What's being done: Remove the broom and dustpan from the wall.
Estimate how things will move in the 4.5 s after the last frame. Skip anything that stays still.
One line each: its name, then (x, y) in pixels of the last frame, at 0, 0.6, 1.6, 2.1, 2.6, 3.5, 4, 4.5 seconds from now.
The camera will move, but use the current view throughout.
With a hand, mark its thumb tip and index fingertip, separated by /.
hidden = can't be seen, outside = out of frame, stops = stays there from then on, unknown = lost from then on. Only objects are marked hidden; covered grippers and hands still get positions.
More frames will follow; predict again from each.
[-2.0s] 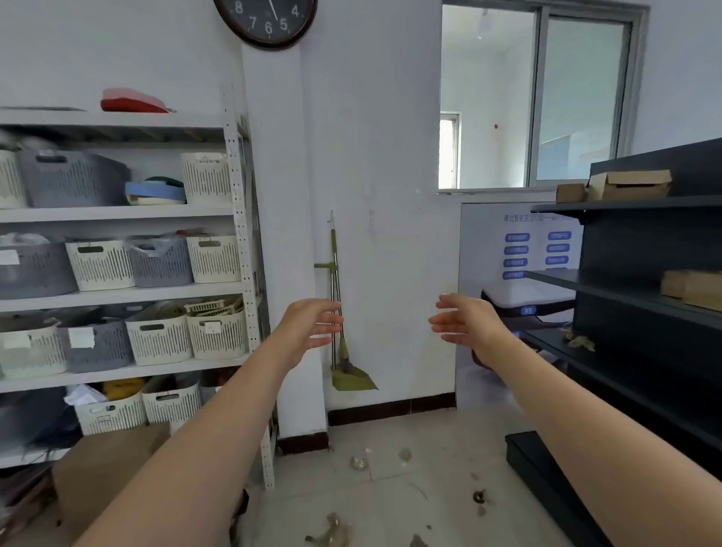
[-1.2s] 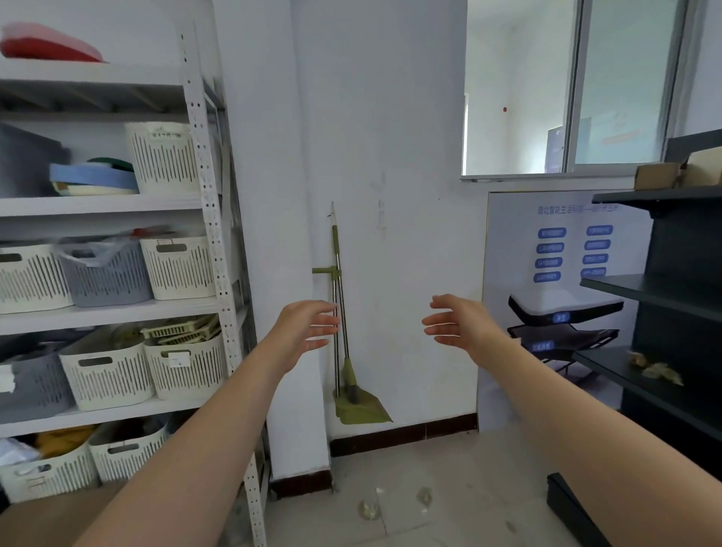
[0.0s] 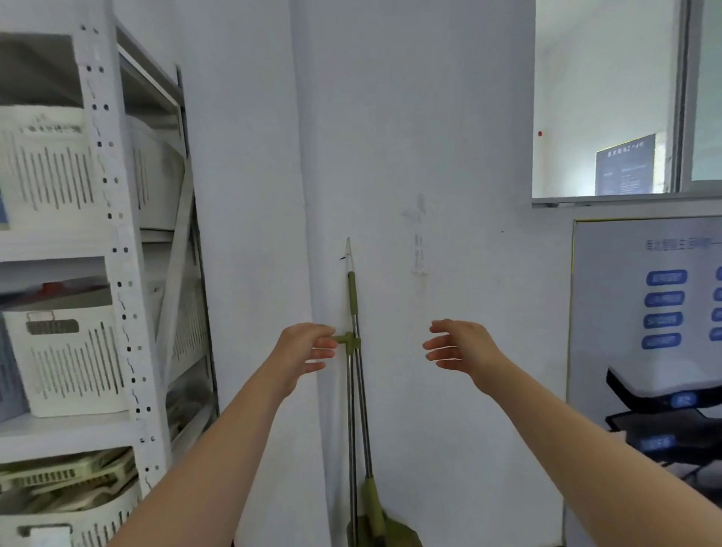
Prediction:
green broom: (362, 406) (362, 406) (362, 406) (349, 354) (349, 351) (380, 366) (447, 383) (556, 407)
green long-handled dustpan: (381, 532) (381, 532) (353, 362) (350, 354) (352, 344) (373, 365) (420, 376) (485, 393)
left hand: (333, 329)/(334, 334) (352, 320)/(352, 321) (352, 342)/(344, 327) (350, 349)/(343, 339) (360, 342)/(353, 336) (384, 350)/(375, 343) (435, 350)/(429, 343) (519, 358)/(515, 348)
right hand: (433, 325)/(429, 333) (415, 312)/(411, 316) (370, 290)/(368, 292) (352, 263)/(352, 269) (353, 251)/(351, 256) (381, 256)/(380, 257) (430, 281)/(436, 282) (515, 293)/(521, 292)

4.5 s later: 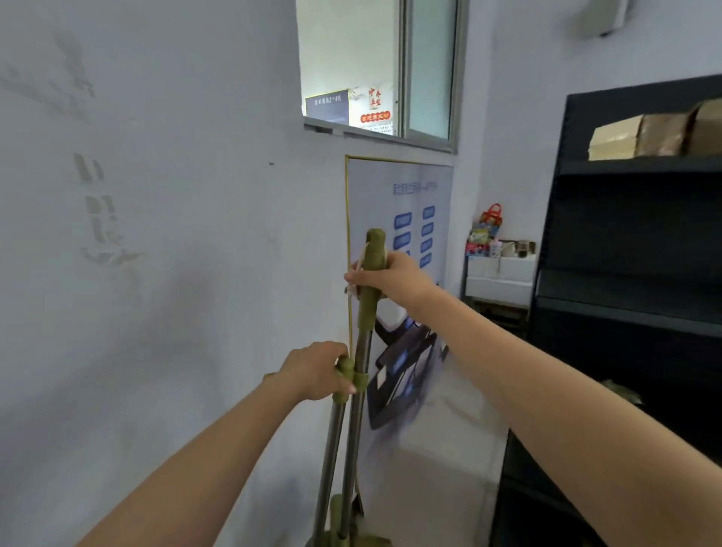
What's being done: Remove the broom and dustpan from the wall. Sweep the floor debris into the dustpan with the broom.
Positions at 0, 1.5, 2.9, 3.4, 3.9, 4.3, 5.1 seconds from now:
green broom: (359, 389) outside hidden hidden hidden hidden hidden
green long-handled dustpan: (327, 479) outside hidden outside outside outside outside
left hand: (364, 385)/(349, 366) outside unknown
right hand: (351, 278)/(359, 274) outside unknown

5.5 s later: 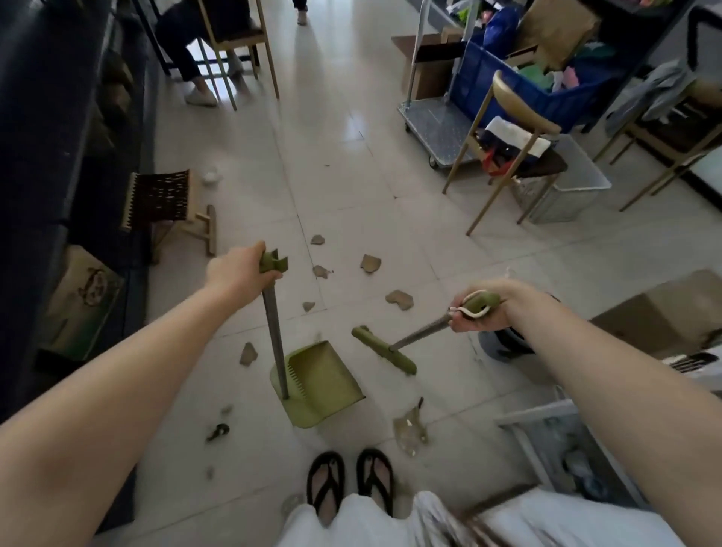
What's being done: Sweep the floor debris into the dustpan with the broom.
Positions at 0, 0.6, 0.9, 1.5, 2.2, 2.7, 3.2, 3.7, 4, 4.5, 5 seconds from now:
green broom: (422, 333) (456, 400) (449, 437) (377, 384) (415, 478) (373, 405) (383, 354) (397, 343) (364, 376) (298, 542) (336, 529)
green long-handled dustpan: (312, 381) (278, 371) (276, 380) (280, 398) (277, 349) (280, 353) (275, 359) (280, 343) (254, 364) (186, 479) outside
large crumpled clear tape: (411, 430) (411, 430) (411, 430) (347, 371) (348, 363) stops
small yellowish tape wad: hidden hidden (380, 478) (380, 478) (380, 478) (342, 419) (348, 397) stops
left hand: (279, 270)/(261, 264) (267, 320)/(251, 314) (265, 328)/(248, 326) (247, 335)/(231, 336) (261, 306)/(245, 300) (253, 301)/(237, 299) (225, 298)/(206, 300) (182, 321)/(150, 331) (128, 370)/(83, 398) (32, 543)/outside outside
right hand: (455, 311)/(455, 311) (477, 416)/(478, 420) (474, 440)/(468, 444) (405, 396)/(401, 394) (434, 496)/(430, 490) (392, 411)/(391, 404) (407, 371)/(404, 370) (426, 357)/(430, 352) (398, 368)/(403, 363) (328, 504)/(328, 505) (341, 498)/(343, 498)

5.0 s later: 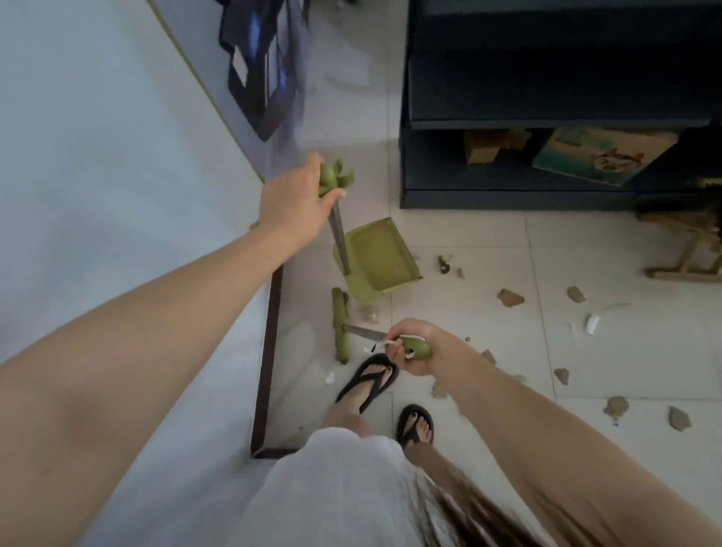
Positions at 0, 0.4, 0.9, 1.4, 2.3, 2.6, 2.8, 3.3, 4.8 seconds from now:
green broom: (367, 334) (425, 362) (452, 385) (330, 430) (477, 383) (528, 385) (497, 349) (368, 224) (538, 321)
green long-handled dustpan: (373, 259) (347, 304) (325, 320) (284, 314) (372, 301) (419, 252) (427, 212) (369, 126) (524, 189)
small clear tape wad: (369, 312) (396, 318) (525, 337) stops
left hand: (346, 188)/(320, 175) (278, 237)/(245, 230) (247, 271)/(213, 267) (203, 282)/(168, 280) (298, 226)/(269, 218) (341, 165)/(314, 155) (370, 134)/(344, 124) (333, 49)/(314, 35) (522, 73)/(505, 56)
right hand: (385, 346)/(386, 347) (453, 371)/(455, 374) (468, 395)/(465, 394) (372, 431)/(368, 429) (523, 406)/(528, 410) (564, 411)/(569, 410) (532, 381)/(533, 378) (387, 250)/(386, 244) (564, 370)/(570, 369)

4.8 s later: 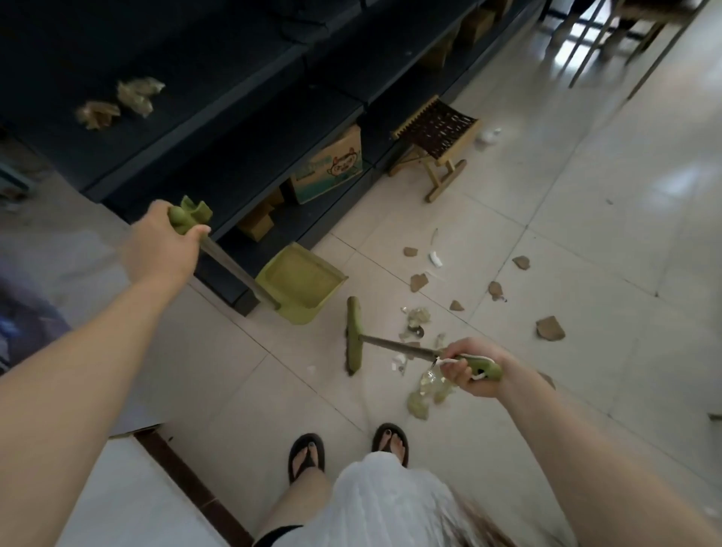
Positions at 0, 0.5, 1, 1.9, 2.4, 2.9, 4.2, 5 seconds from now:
green broom: (400, 347) (323, 379) (389, 362) (462, 320) (391, 233) (418, 196) (406, 275) (531, 274)
green long-handled dustpan: (298, 283) (323, 278) (333, 293) (388, 252) (363, 130) (381, 134) (441, 149) (446, 183)
left hand: (208, 223)/(182, 222) (254, 235)/(232, 226) (275, 242)/(252, 231) (340, 186)/(321, 173) (318, 82)/(304, 69) (351, 67)/(337, 57) (401, 77)/(385, 64) (429, 105)/(418, 93)
right hand: (445, 360)/(446, 361) (352, 391)/(353, 392) (421, 375)/(423, 377) (498, 338)/(498, 337) (419, 250)/(422, 253) (435, 208)/(437, 219) (433, 299)/(433, 296) (556, 287)/(556, 287)

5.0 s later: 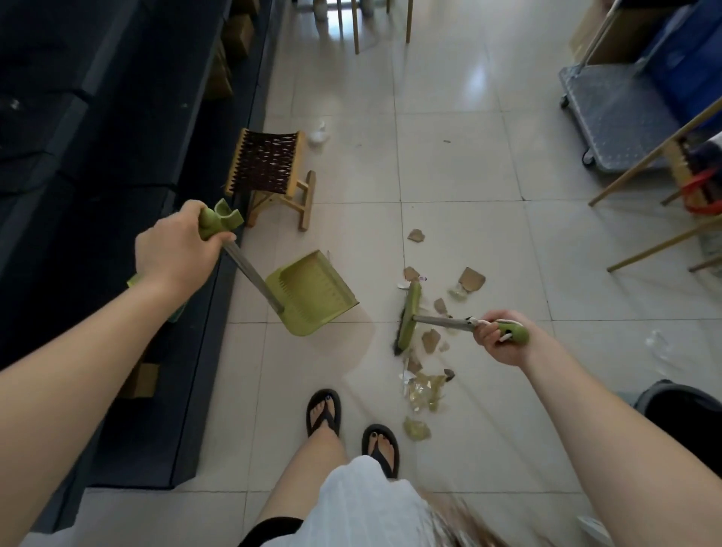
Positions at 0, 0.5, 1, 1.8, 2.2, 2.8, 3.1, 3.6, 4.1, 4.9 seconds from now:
green broom: (446, 321) (342, 229) (308, 190) (430, 206) (455, 171) (438, 170) (458, 198) (511, 218) (556, 268) (503, 316)
green long-handled dustpan: (309, 293) (268, 246) (229, 229) (337, 188) (364, 177) (368, 156) (377, 134) (408, 147) (428, 159) (427, 195)
heart-shaped cardboard scrap: (496, 333) (496, 333) (496, 333) (496, 333) (496, 333) (496, 333) (496, 333) (496, 333) (496, 333) (459, 314)
squarish cardboard scrap: (472, 280) (472, 280) (472, 280) (472, 280) (472, 280) (472, 280) (472, 280) (472, 280) (472, 280) (448, 291)
small black tape scrap: (439, 313) (439, 313) (439, 313) (439, 313) (439, 313) (439, 313) (439, 313) (439, 313) (439, 313) (431, 294)
small torn cardboard scrap: (412, 274) (412, 274) (412, 274) (412, 274) (412, 274) (412, 274) (412, 274) (412, 274) (412, 274) (448, 255)
left hand: (231, 229)/(208, 220) (223, 220)/(210, 214) (200, 204)/(190, 199) (304, 160)/(293, 154) (330, 140)/(319, 133) (342, 126)/(335, 118) (358, 108)/(351, 101) (393, 102)/(384, 93) (404, 111)/(395, 101) (410, 143)/(398, 133)
right hand: (476, 324)/(475, 323) (362, 237)/(360, 235) (331, 190)/(341, 204) (459, 213)/(455, 226) (472, 198)/(473, 192) (454, 191)/(451, 195) (483, 227)/(476, 227) (545, 256)/(529, 250) (553, 298)/(554, 302) (527, 369)/(514, 352)

